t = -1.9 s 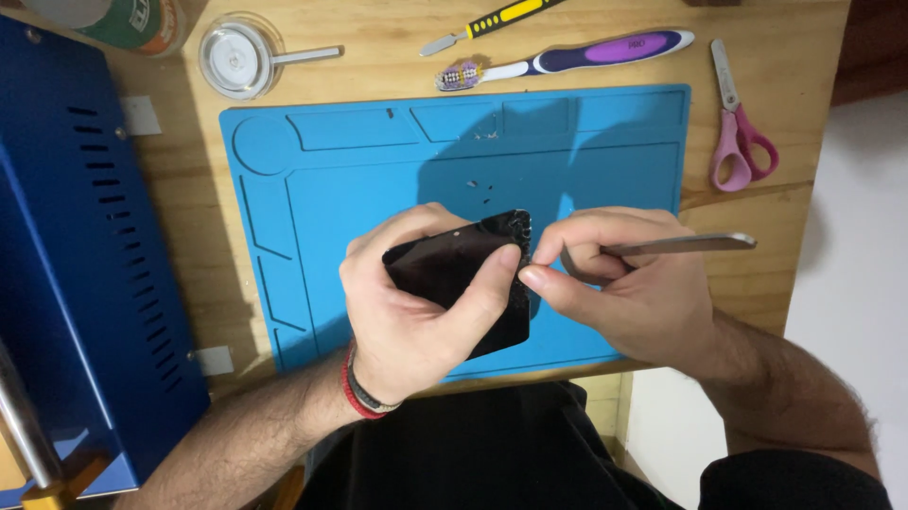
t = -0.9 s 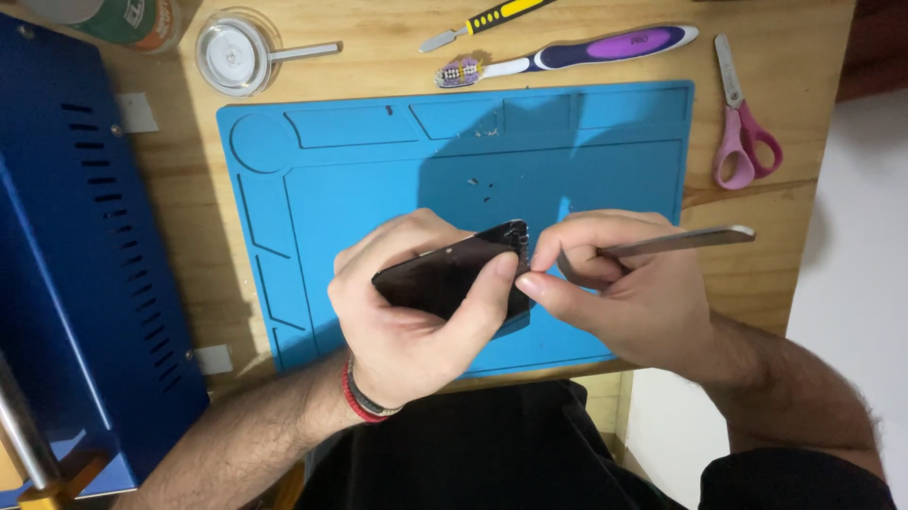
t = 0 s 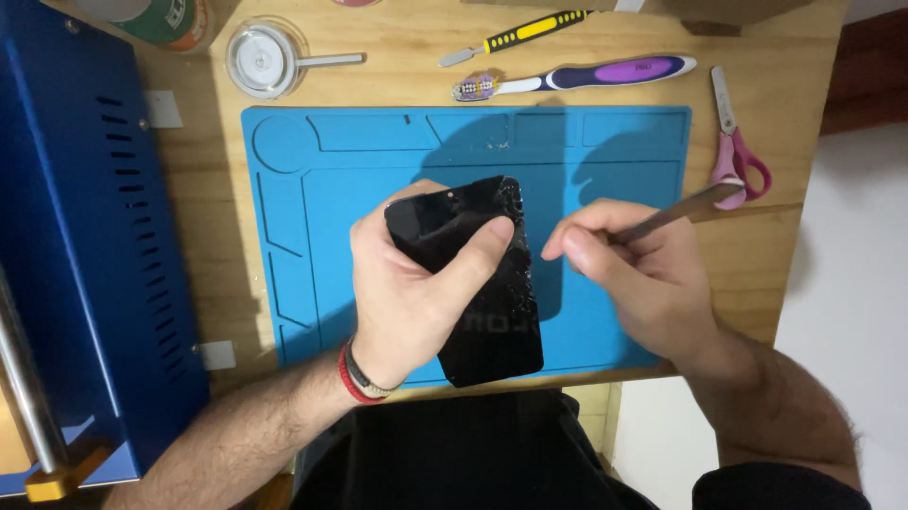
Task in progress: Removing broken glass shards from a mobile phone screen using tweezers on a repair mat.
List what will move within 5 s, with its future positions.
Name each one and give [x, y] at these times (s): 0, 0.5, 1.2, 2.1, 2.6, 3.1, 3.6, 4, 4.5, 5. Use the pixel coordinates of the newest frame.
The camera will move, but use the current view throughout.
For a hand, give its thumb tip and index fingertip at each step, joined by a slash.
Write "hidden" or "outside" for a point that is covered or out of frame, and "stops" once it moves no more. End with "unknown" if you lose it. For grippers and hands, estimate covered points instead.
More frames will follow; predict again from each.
black phone with cracked screen: [472, 280] [476, 287] [457, 267] [490, 317] [467, 280] [483, 244] [475, 238] [473, 240] [482, 246] [483, 246]
long metal tweezers: [664, 217] [693, 199] [621, 245] [564, 203] [591, 250] [620, 235] [719, 181] [683, 218] stops
left hand: [500, 221]/[468, 244] [503, 221]/[481, 229] [483, 217]/[456, 238] [529, 257]/[492, 274] [488, 216]/[463, 233] [536, 242]/[515, 246] [525, 232]/[503, 230] [518, 230]/[495, 234] [533, 243]/[514, 253] [531, 242]/[516, 250]
right hand: [569, 239]/[550, 257] [638, 194]/[566, 237] [528, 274]/[534, 270] [524, 197]/[528, 202] [522, 296]/[538, 287] [538, 269]/[545, 263] [776, 135]/[639, 211] [646, 237]/[607, 227] [575, 254]/[591, 244] [583, 245]/[600, 238]

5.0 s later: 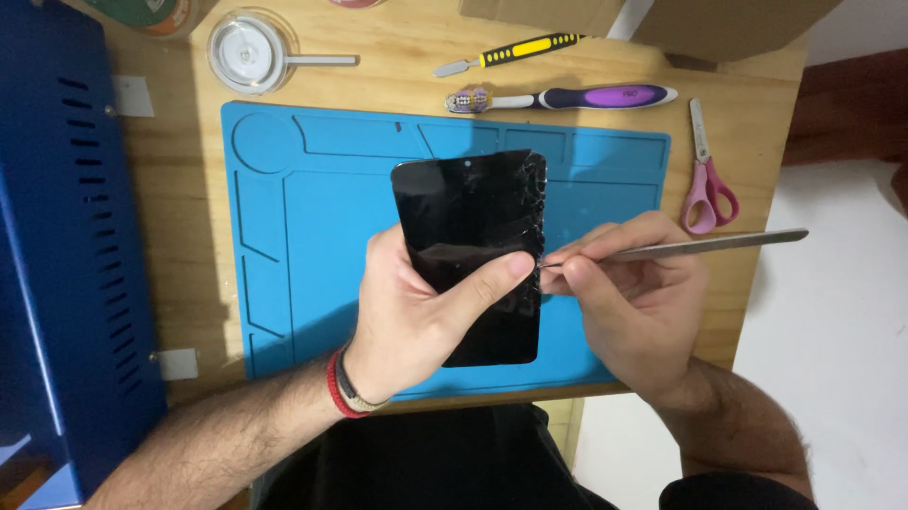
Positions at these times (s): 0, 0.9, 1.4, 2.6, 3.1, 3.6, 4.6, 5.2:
long metal tweezers: [671, 249] [669, 245] [682, 251] [671, 244] [657, 230] [661, 225] [658, 221] [655, 214]
left hand: [524, 261]/[508, 268] [520, 253]/[484, 274] [523, 256]/[509, 259] [519, 252]/[492, 267] [518, 251]/[495, 269] [517, 247]/[493, 259] [521, 247]/[495, 268] [520, 251]/[493, 266]

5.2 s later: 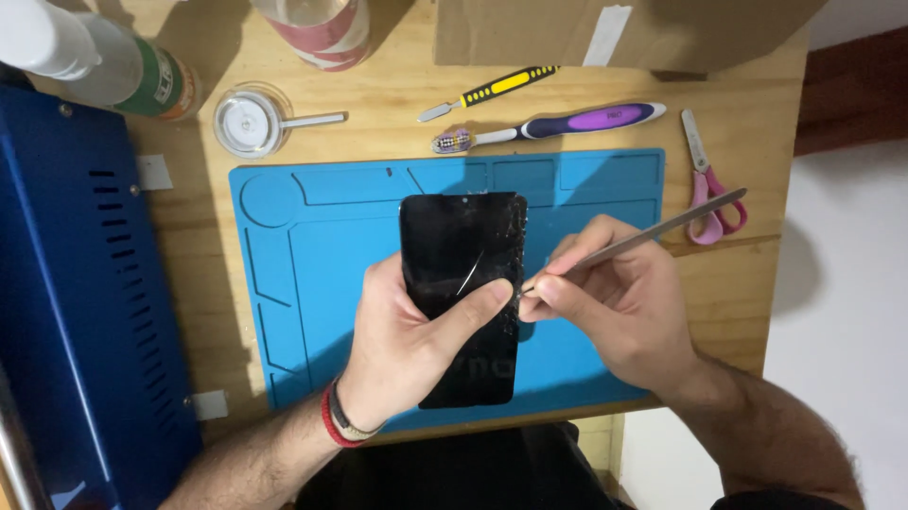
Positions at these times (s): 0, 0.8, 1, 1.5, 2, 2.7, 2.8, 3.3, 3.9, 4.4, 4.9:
long metal tweezers: [631, 242] [633, 243] [633, 244] [640, 244] [638, 246] [613, 230] [613, 229] [607, 226] [610, 226] [610, 227] [593, 235]
left hand: [503, 287]/[478, 303] [503, 284]/[474, 302] [504, 285]/[469, 303] [506, 287]/[470, 308] [505, 290]/[476, 305] [510, 296]/[481, 308] [508, 297]/[484, 305] [507, 290]/[478, 305] [505, 286]/[477, 300] [502, 281]/[474, 299] [490, 271]/[454, 291]
right hand: [544, 285]/[560, 276] [543, 284]/[558, 277] [536, 290]/[552, 284] [544, 287]/[563, 277] [539, 289]/[556, 281] [529, 296]/[542, 291] [531, 296]/[543, 290] [529, 291]/[540, 285] [531, 290]/[543, 282] [527, 283]/[539, 277] [519, 295]/[529, 289]

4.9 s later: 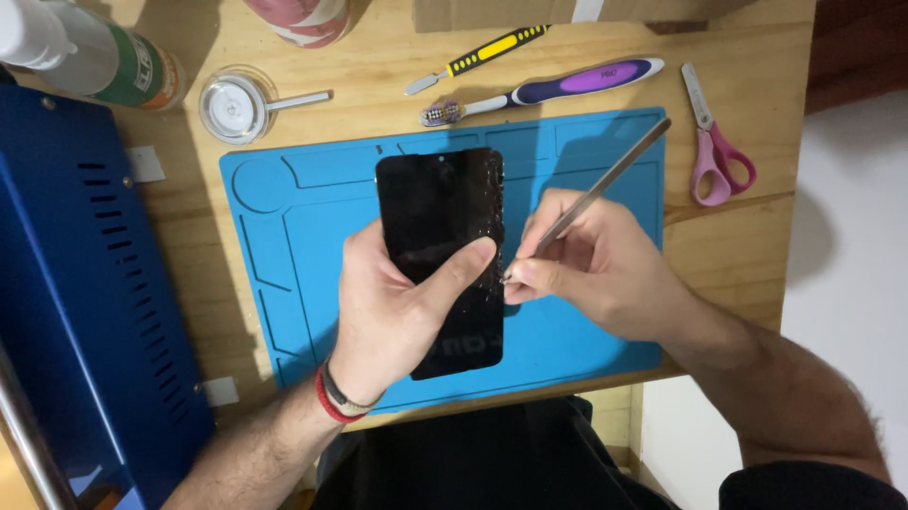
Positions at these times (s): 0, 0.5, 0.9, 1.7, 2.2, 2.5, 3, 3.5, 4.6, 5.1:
black phone with cracked screen: [448, 264] [478, 293] [583, 363] [581, 357] [579, 360] [578, 364] [577, 361] [577, 352] [462, 271] [462, 270]
long metal tweezers: [587, 200] [638, 200] [575, 218] [537, 247] [581, 189] [535, 205] [513, 222] [539, 203] [644, 200] [629, 198]
left hand: [483, 244]/[447, 266] [523, 297]/[511, 279] [567, 405]/[539, 385] [568, 400]/[532, 379] [561, 402]/[540, 387] [560, 408]/[536, 392] [559, 402]/[539, 385] [567, 398]/[536, 379] [500, 254]/[480, 269] [499, 252]/[486, 257]
right hand: [515, 267]/[524, 261] [521, 207]/[528, 203] [513, 167]/[500, 170] [488, 217]/[497, 214] [522, 174]/[519, 163] [506, 180]/[483, 186] [489, 216]/[468, 199] [512, 201]/[495, 177] [548, 252]/[570, 227] [537, 251]/[557, 238]

